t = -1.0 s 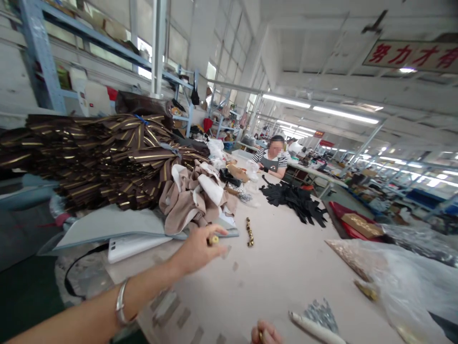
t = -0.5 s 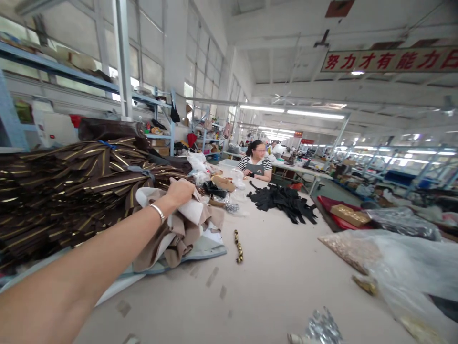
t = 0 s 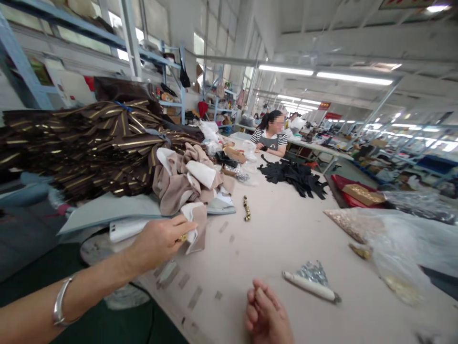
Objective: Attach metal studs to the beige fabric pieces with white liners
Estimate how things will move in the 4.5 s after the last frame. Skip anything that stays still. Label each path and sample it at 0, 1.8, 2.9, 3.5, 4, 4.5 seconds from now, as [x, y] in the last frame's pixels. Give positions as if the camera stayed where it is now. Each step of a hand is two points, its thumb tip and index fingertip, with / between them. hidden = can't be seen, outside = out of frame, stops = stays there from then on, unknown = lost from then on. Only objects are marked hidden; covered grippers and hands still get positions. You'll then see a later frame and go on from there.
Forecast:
beige fabric piece with white liner: [195, 226] [246, 322] [232, 342] outside outside outside
handful of gold metal studs: [183, 237] [204, 246] [185, 309] outside outside [238, 280]
left hand: [179, 231]/[197, 227] [219, 262]/[220, 255] [210, 333]/[208, 291] outside outside [244, 305]/[240, 301]
right hand: [261, 291]/[253, 288] outside/[304, 341] [229, 269]/[230, 266] outside outside [325, 341]/outside

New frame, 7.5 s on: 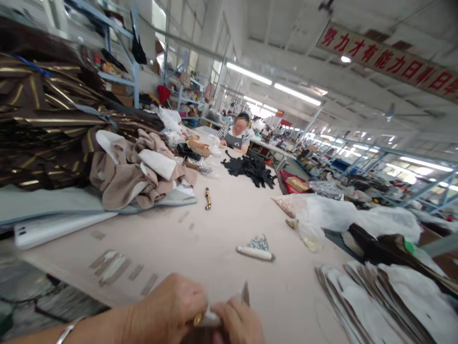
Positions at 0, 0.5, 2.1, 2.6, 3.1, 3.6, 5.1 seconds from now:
beige fabric piece with white liner: [213, 320] [214, 319] hidden hidden hidden [210, 276] [211, 279]
left hand: [191, 314]/[190, 322] [203, 303]/[206, 317] unknown

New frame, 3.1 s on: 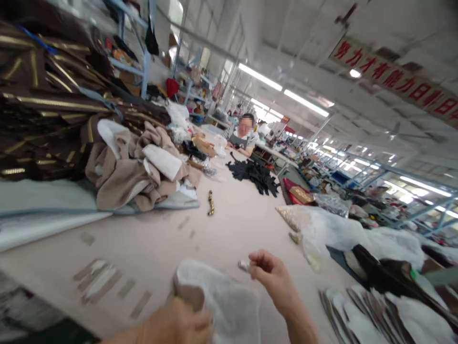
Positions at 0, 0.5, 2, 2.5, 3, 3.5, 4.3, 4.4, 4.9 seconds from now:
beige fabric piece with white liner: hidden [210, 297] [211, 300] [221, 307] [219, 300] [216, 297] [214, 298] [213, 296] [207, 294]
white-handled hand tool: [244, 266] [244, 266] [244, 266] [256, 265] [251, 318] [241, 317] [230, 315] [225, 312] [213, 298]
small silver washer: hidden [217, 308] [215, 318] [217, 320] [217, 323] hidden hidden hidden hidden
right hand: [249, 267]/[248, 262] [219, 318]/[218, 308] [223, 311]/[209, 308] [254, 266]/[252, 262] [284, 287]/[283, 320] [276, 282]/[276, 322] [261, 284]/[265, 325] [250, 290]/[253, 333] [202, 270]/[210, 310]

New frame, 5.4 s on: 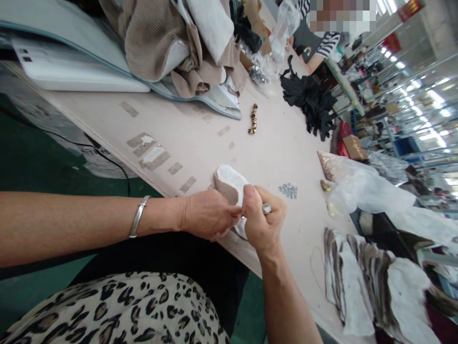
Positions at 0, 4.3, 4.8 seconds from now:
beige fabric piece with white liner: [233, 194] [351, 283] [351, 283]
beige fabric piece with white liner: [213, 24] [356, 195] [222, 209]
white-handled hand tool: [258, 212] [288, 219] [288, 219]
handful of gold metal studs: hidden [287, 113] [205, 163]
left hand: [227, 225]/[229, 221] [320, 153]/[293, 140] [214, 179]/[227, 168]
right hand: [252, 184]/[257, 215] [338, 267]/[323, 252] [275, 212]/[269, 207]

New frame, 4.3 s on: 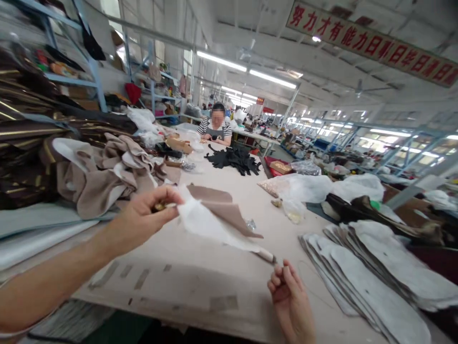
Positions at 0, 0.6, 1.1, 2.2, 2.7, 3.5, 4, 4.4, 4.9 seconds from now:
beige fabric piece with white liner: [213, 218] [177, 283] [174, 287] [178, 278] [185, 284] [184, 291] [185, 294] [187, 295] [195, 292]
handful of gold metal studs: [159, 205] [151, 251] [108, 249] [137, 244] [181, 239] [186, 255] [184, 256] [185, 260] hidden
gold metal stud: hidden hidden hidden hidden [204, 252] [200, 268] [197, 273] [197, 276] hidden
left hand: [185, 211]/[180, 209] [161, 259]/[174, 243] [132, 248]/[138, 250] [154, 261]/[158, 264] [184, 252]/[183, 246] [199, 274]/[189, 272] [191, 275]/[192, 274] [196, 278]/[192, 279] [186, 276]/[186, 284]
right hand: [286, 267]/[282, 262] [226, 253]/[224, 253] [209, 241]/[205, 242] [218, 239]/[214, 241] [205, 249]/[206, 251] [201, 268]/[199, 269] [200, 273]/[196, 274] [200, 276]/[197, 277] [209, 278]/[202, 282]

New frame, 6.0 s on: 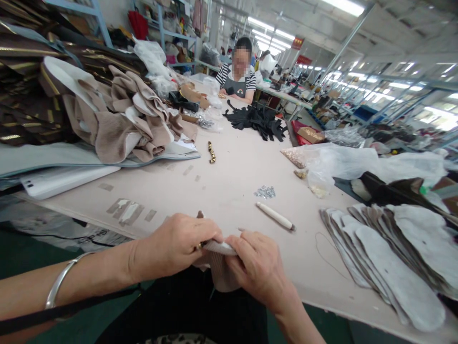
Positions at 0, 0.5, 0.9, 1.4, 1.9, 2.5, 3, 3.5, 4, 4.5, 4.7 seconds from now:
beige fabric piece with white liner: [220, 258] [216, 280] [209, 290] [209, 292] [213, 293] [221, 288] [213, 272] [216, 276] [210, 288] [214, 278] [212, 272]
handful of gold metal studs: [200, 246] [199, 241] [196, 243] [197, 245] [196, 247] [192, 278] [189, 273] [186, 269] [190, 249] [187, 266] hidden
gold metal stud: hidden hidden [211, 262] [212, 269] [214, 269] hidden hidden hidden [211, 276] hidden hidden
left hand: [208, 244]/[214, 249] [220, 269]/[208, 258] [213, 270]/[202, 260] [212, 278]/[205, 266] [214, 280]/[200, 262] [210, 281]/[208, 287] [199, 267]/[205, 277] [207, 269]/[201, 280] [211, 283]/[194, 260] [208, 272]/[200, 277] [197, 272]/[209, 281]
right hand: [233, 245]/[227, 253] [223, 261]/[235, 270] [221, 267]/[232, 267] [221, 270]/[228, 270] [222, 272]/[229, 278] [232, 285]/[228, 296] [232, 275]/[224, 279] [235, 274]/[220, 274] [223, 276]/[221, 283] [233, 280]/[226, 291] [232, 281]/[223, 287]

